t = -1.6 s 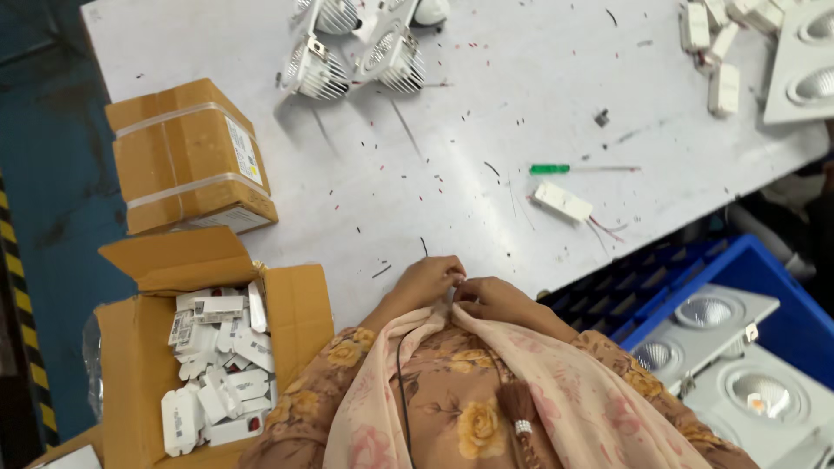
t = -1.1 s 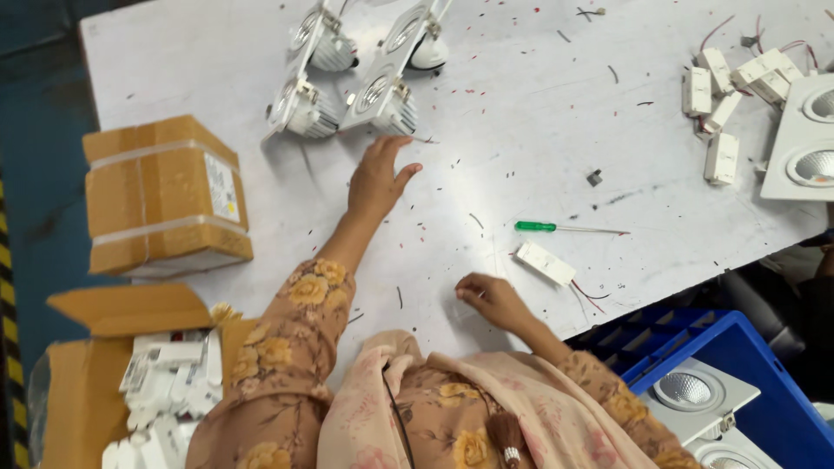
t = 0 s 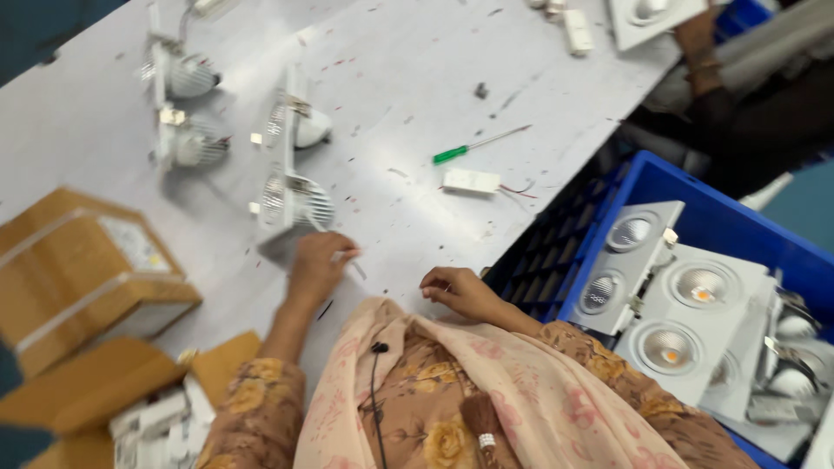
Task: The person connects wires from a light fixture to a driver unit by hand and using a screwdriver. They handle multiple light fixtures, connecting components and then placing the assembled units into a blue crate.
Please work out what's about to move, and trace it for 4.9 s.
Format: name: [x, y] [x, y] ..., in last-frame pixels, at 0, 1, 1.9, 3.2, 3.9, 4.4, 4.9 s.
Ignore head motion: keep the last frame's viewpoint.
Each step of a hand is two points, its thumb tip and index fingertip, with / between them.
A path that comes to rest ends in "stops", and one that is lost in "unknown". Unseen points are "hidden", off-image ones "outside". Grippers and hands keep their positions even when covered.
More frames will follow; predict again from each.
white twin-lamp light fixture: [289, 163] [292, 212] stops
left hand: [359, 253]/[353, 250] [408, 288]/[404, 280] [397, 271]/[397, 268] [402, 274]/[399, 272] [388, 264]/[385, 261] [400, 276]/[395, 277] [406, 275]/[401, 273]
right hand: [427, 292]/[424, 286] [419, 283]/[425, 277] [406, 264]/[397, 265] [412, 268]/[405, 269] [423, 273]/[425, 266] [405, 272]/[400, 270] [419, 265]/[422, 271]

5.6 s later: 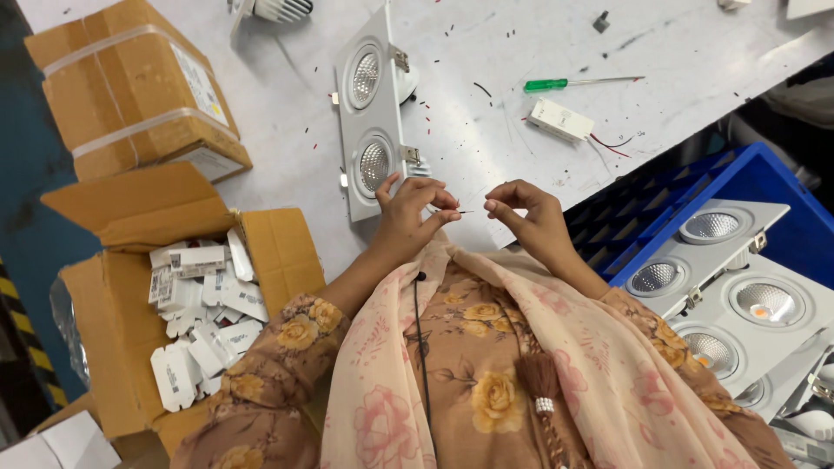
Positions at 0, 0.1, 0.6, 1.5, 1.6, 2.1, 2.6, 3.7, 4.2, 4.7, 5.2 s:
left hand: [458, 218]/[452, 211] [459, 218]/[452, 211] [459, 214]/[455, 212] [463, 221]/[454, 219] [463, 220]/[453, 216] [463, 220]/[456, 216] [460, 229]/[450, 231] [460, 240]/[458, 234] [465, 223]/[456, 230] [465, 219]/[456, 214] [460, 211]/[456, 218]
right hand: [490, 207]/[491, 204] [476, 209]/[478, 201] [469, 218]/[463, 223] [472, 215]/[476, 212] [475, 216]/[475, 222] [486, 223]/[488, 203] [469, 237]/[467, 246] [467, 242]/[476, 235] [474, 230]/[472, 236] [476, 218]/[475, 210] [481, 224]/[478, 229]

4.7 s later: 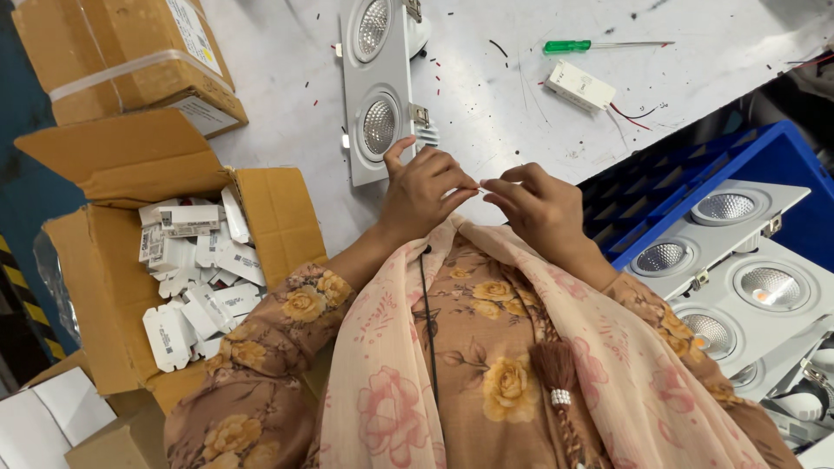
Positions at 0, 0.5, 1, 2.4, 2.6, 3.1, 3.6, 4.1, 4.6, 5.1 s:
right hand: [490, 193]/[489, 184] [493, 200]/[489, 205] [483, 202]/[485, 185] [498, 202]/[500, 193] [483, 204]/[481, 200] [482, 205]/[488, 208] [499, 215]/[505, 194] [487, 206]/[493, 203] [497, 214]/[488, 223] [485, 200]/[489, 184]

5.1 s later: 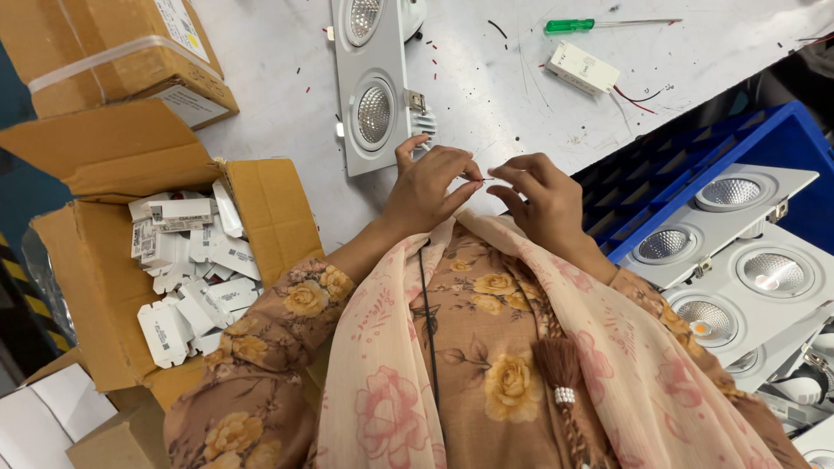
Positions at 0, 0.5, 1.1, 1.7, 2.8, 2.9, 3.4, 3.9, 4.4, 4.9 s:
right hand: [490, 188]/[495, 171] [495, 188]/[490, 195] [492, 176]/[498, 175] [492, 195]/[504, 172] [487, 175]/[491, 167] [490, 172]/[492, 170] [483, 180]/[487, 172] [487, 171]/[490, 177] [492, 189]/[502, 170] [487, 186]/[488, 190]

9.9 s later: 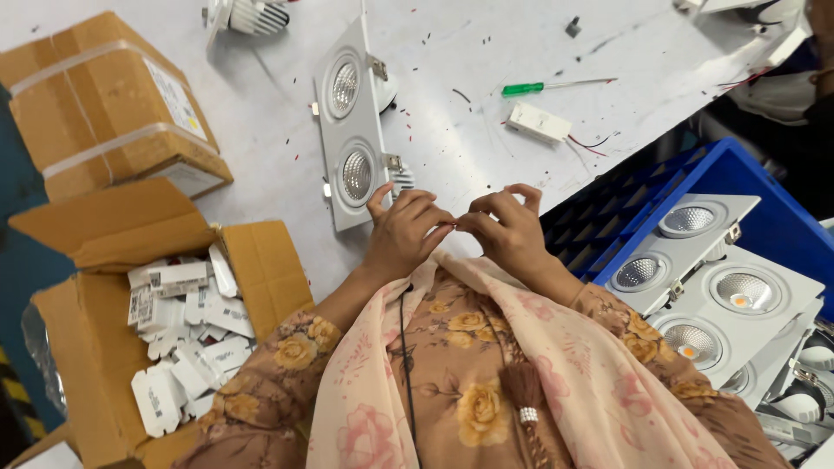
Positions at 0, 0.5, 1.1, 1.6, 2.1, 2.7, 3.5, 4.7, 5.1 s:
white twin-lamp light fixture: [354, 129] [354, 129] [347, 143] [339, 145] [341, 154] [347, 145] [345, 132] stops
white LED driver with wires: [538, 122] [538, 122] [538, 122] [538, 122] [533, 147] [486, 212] [482, 216] stops
green-handled screwdriver: [558, 85] [558, 85] [558, 85] [558, 85] [558, 85] [558, 85] [558, 85] [523, 160] [493, 189]
right hand: [460, 224]/[462, 220] [462, 233]/[459, 240] [461, 226]/[458, 214] [461, 222]/[464, 232] [530, 166]/[537, 137] [498, 195]/[504, 193] [510, 191]/[508, 175] [534, 158]/[568, 130] [511, 183]/[538, 149]

